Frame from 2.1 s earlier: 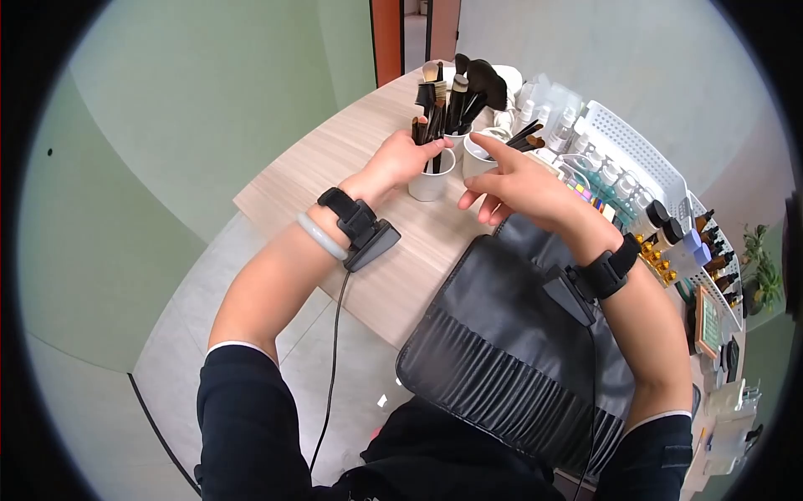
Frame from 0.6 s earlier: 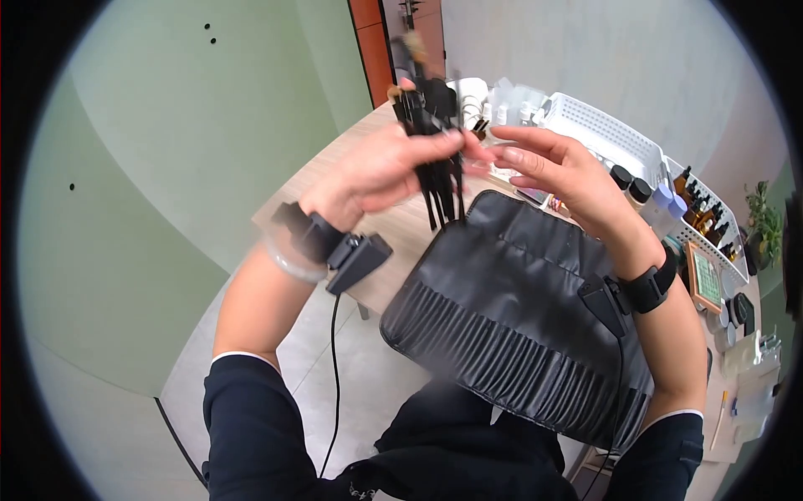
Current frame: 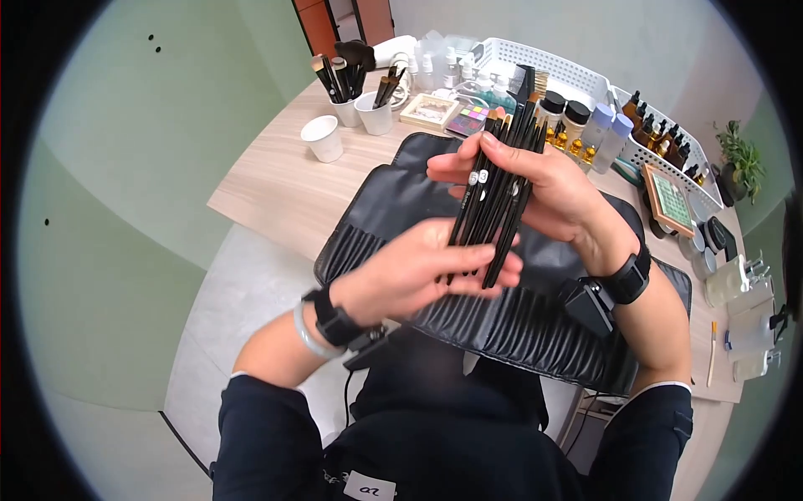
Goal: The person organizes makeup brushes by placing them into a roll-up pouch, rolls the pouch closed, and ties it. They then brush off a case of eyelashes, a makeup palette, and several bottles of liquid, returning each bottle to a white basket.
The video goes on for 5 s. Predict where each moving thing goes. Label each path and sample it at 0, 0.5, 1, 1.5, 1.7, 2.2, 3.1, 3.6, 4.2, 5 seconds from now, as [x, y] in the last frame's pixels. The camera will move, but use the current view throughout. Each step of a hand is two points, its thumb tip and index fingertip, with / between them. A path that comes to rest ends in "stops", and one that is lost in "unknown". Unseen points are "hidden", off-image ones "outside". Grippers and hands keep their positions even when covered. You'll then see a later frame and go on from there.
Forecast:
black eyebrow comb brush: hidden hidden [424, 178] [430, 173] [437, 173] [442, 186] [377, 173] [360, 191] [347, 214] [349, 215]
black applicator with pink tip: hidden hidden [405, 206] [401, 205] [407, 205] [419, 206] hidden hidden hidden [378, 204]
black flat eyeshadow brush: hidden [442, 216] [397, 210] [385, 209] [391, 211] [403, 216] hidden hidden hidden [355, 215]
small black eyeshadow brush: hidden hidden [413, 220] [408, 217] [413, 219] [422, 221] hidden hidden hidden [387, 216]
left hand: [489, 245]/[509, 241] [447, 266]/[486, 273] [419, 264]/[442, 270] [416, 262]/[442, 263] [421, 262]/[446, 262] [423, 264]/[434, 273] [404, 286]/[410, 294] [401, 282]/[415, 274] [390, 259]/[397, 273] [384, 251]/[405, 249]
right hand: [491, 134]/[460, 151] [452, 175]/[424, 183] [436, 177]/[423, 187] [432, 192]/[427, 188] [436, 195]/[433, 190] [446, 165]/[438, 155] [393, 138]/[393, 135] [369, 166]/[375, 169] [359, 195]/[371, 205] [387, 165]/[386, 160]

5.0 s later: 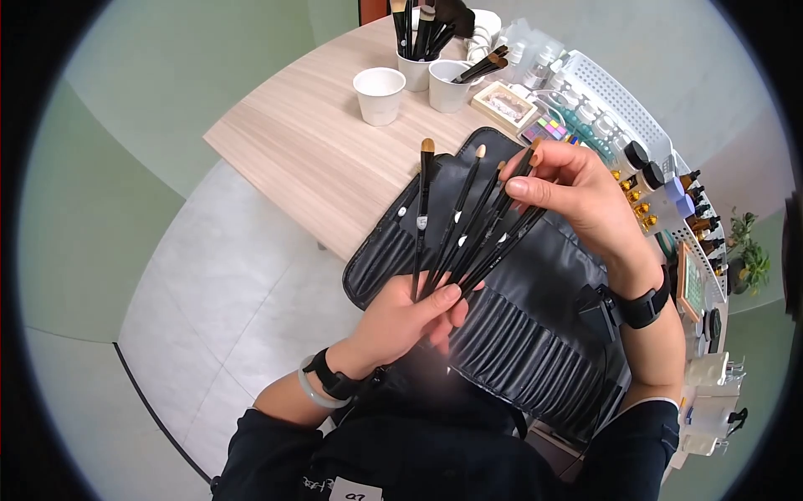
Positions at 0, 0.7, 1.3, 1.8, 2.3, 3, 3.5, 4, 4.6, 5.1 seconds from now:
thin black angled brush: hidden hidden hidden hidden [488, 243] [499, 238] [501, 178] [430, 199] [411, 226] hidden
black applicator with pink tip: [457, 218] [437, 210] [433, 203] [433, 204] [423, 201] [412, 202] [429, 216] [435, 215] [441, 214] [426, 206]
black brush with brown bristles: [497, 213] [500, 221] [492, 210] [483, 208] [484, 206] [467, 199] hidden hidden [503, 222] [484, 213]
black flat eyeshadow brush: [422, 222] [403, 213] [417, 208] [419, 209] [400, 208] [393, 207] [414, 228] [451, 238] [429, 225] [406, 210]
small black eyeshadow brush: [464, 237] [452, 228] [456, 228] [456, 227] [450, 221] [437, 218] [460, 239] [464, 239] [469, 239] [455, 226]
left hand: [454, 285]/[473, 283] [451, 283]/[457, 295] [446, 273]/[471, 276] [444, 272]/[471, 280] [444, 275]/[459, 281] [440, 270]/[460, 267] [448, 286]/[469, 280] [452, 293]/[476, 291] [451, 284]/[475, 283] [444, 277]/[470, 275]
right hand: [513, 191]/[505, 178] [528, 207]/[518, 177] [503, 176]/[508, 176] [492, 162]/[503, 174] [529, 183]/[524, 183] [538, 194]/[536, 190] [543, 138]/[539, 140] [450, 165]/[452, 160] [419, 201]/[438, 170] [526, 195]/[498, 166]

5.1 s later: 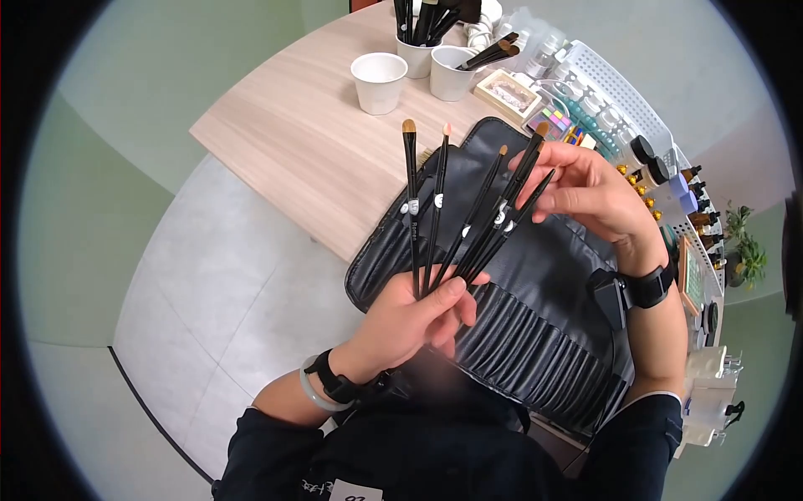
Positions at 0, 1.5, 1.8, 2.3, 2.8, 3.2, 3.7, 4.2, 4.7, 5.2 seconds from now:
black applicator with pink tip: [438, 204] [463, 184] [438, 209] [429, 230] stops
black brush with brown bristles: [501, 212] hidden hidden hidden [515, 221] [516, 226] [494, 194] [446, 234] stops
black flat eyeshadow brush: [414, 208] [486, 251] [484, 248] [467, 234] [436, 210] [442, 213] [481, 245] [493, 252] [440, 216] [439, 219]
small black eyeshadow brush: [468, 225] hidden hidden hidden [481, 235] [486, 241] [500, 262] [506, 264] [476, 233] [477, 233]
left hand: [458, 281]/[483, 277] [471, 313]/[491, 321] [473, 314]/[492, 322] [472, 303]/[492, 310] [464, 286]/[487, 293] [463, 286]/[484, 299] [471, 307]/[483, 320] [469, 308]/[482, 318] [462, 286]/[481, 295] [472, 288]/[487, 291]
right hand: [546, 194]/[515, 161] [487, 143]/[488, 151] [449, 180]/[448, 191] [439, 211]/[444, 226] [552, 183]/[524, 168] [551, 180]/[532, 173] [538, 140]/[527, 142] [462, 191]/[457, 200] [472, 217]/[469, 222] [553, 231]/[532, 207]

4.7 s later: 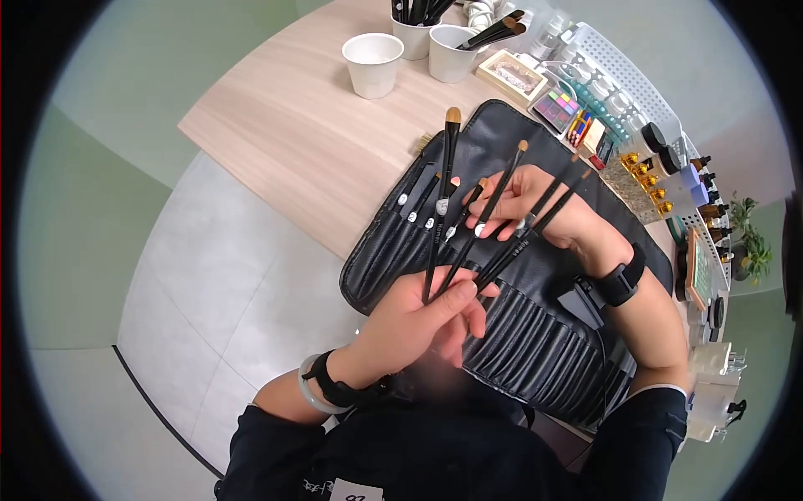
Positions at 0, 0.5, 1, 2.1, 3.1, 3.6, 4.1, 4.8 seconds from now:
black flat eyeshadow brush: [442, 208] [438, 209] [450, 214] [492, 207] [461, 246] stops
thin black detail brush: hidden hidden hidden hidden [536, 262] [546, 264] [572, 190] [520, 217]
small black eyeshadow brush: [482, 225] [486, 229] [499, 242] hidden [520, 264] [518, 270] [512, 265] [533, 288]
black fine pointed brush: hidden hidden hidden hidden [537, 270] [537, 275] [548, 272] [564, 300]
left hand: [467, 284]/[487, 292] [477, 288]/[493, 289] [478, 291]/[492, 288] [497, 329]/[502, 334] [484, 298]/[500, 303] [483, 302]/[497, 308] [484, 306]/[495, 305] [494, 324]/[500, 325]
right hand: [477, 208]/[473, 212] [568, 228]/[544, 199] [576, 206]/[559, 179] [510, 169]/[512, 184] [570, 264]/[540, 216] [549, 229]/[550, 236] [603, 164]/[597, 137] [532, 190]/[527, 162]

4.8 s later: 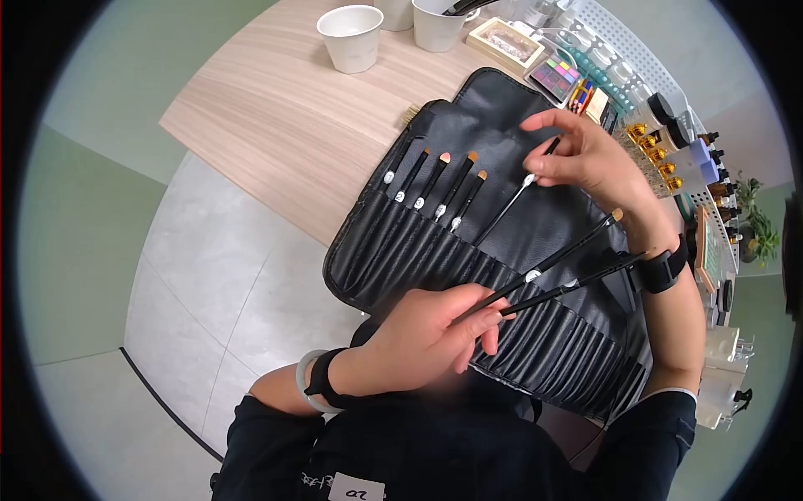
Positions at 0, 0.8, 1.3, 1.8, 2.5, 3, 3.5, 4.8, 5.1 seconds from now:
thin black detail brush: [519, 193] [477, 246] stops
small black eyeshadow brush: [536, 273] [518, 259] [523, 285] [525, 270] [535, 203] [499, 233] [493, 248] stops
black fine pointed brush: [571, 286] [555, 273] [564, 288] [566, 268] [590, 314] [582, 303] [564, 282] [511, 268] [508, 266]
left hand: [493, 313]/[500, 314] [492, 321]/[497, 320] [499, 338]/[505, 334] [501, 322]/[513, 327] [524, 354]/[530, 355] [519, 345]/[528, 347] [513, 341]/[514, 328] [507, 305]/[513, 292] [488, 4]/outside
right hand: [532, 163]/[526, 132] [478, 235]/[478, 189] [492, 212]/[494, 202] [593, 232]/[563, 206] [572, 164]/[563, 146] [518, 206]/[515, 180] [576, 243]/[551, 206] [538, 233]/[529, 229] [551, 222]/[539, 219]

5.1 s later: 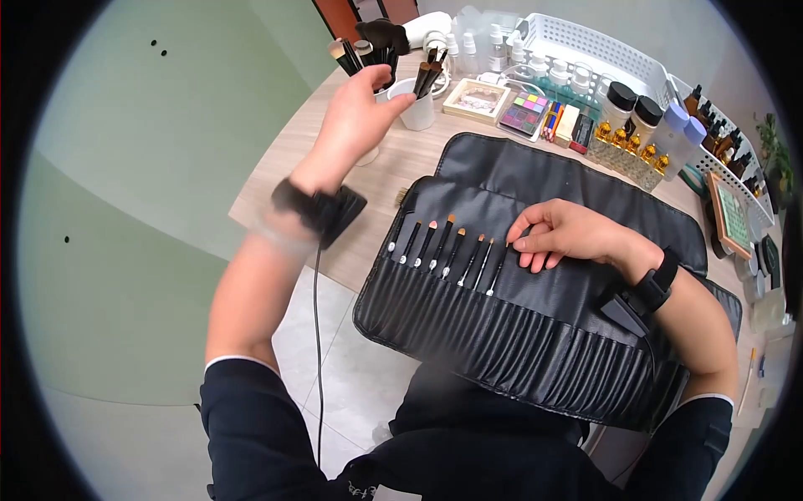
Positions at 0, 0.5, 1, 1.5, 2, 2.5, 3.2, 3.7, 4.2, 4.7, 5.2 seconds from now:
bunch of black makeup brushes: [424, 80] [428, 71] [418, 80] [402, 71] [403, 55] [622, 311] [633, 300] [604, 312] [600, 314] [581, 284] [581, 283]
left hand: [412, 95]/[387, 71] [456, 90]/[429, 66] [437, 75]/[425, 71] [409, 48]/[404, 53] [409, 12]/[425, 19] [656, 299]/[657, 296] [615, 355]/[633, 352] [584, 378]/[606, 360] [575, 377]/[594, 366] [569, 348]/[585, 330] [569, 344]/[587, 329]
right hand: [520, 245]/[515, 245] [521, 244]/[507, 246] [526, 245]/[504, 243] [526, 240]/[504, 237] [531, 231]/[516, 231] [637, 248]/[580, 217] [664, 237]/[617, 228] [622, 273]/[592, 249] [622, 276]/[606, 275] [586, 274]/[579, 264] [577, 264]/[575, 250]

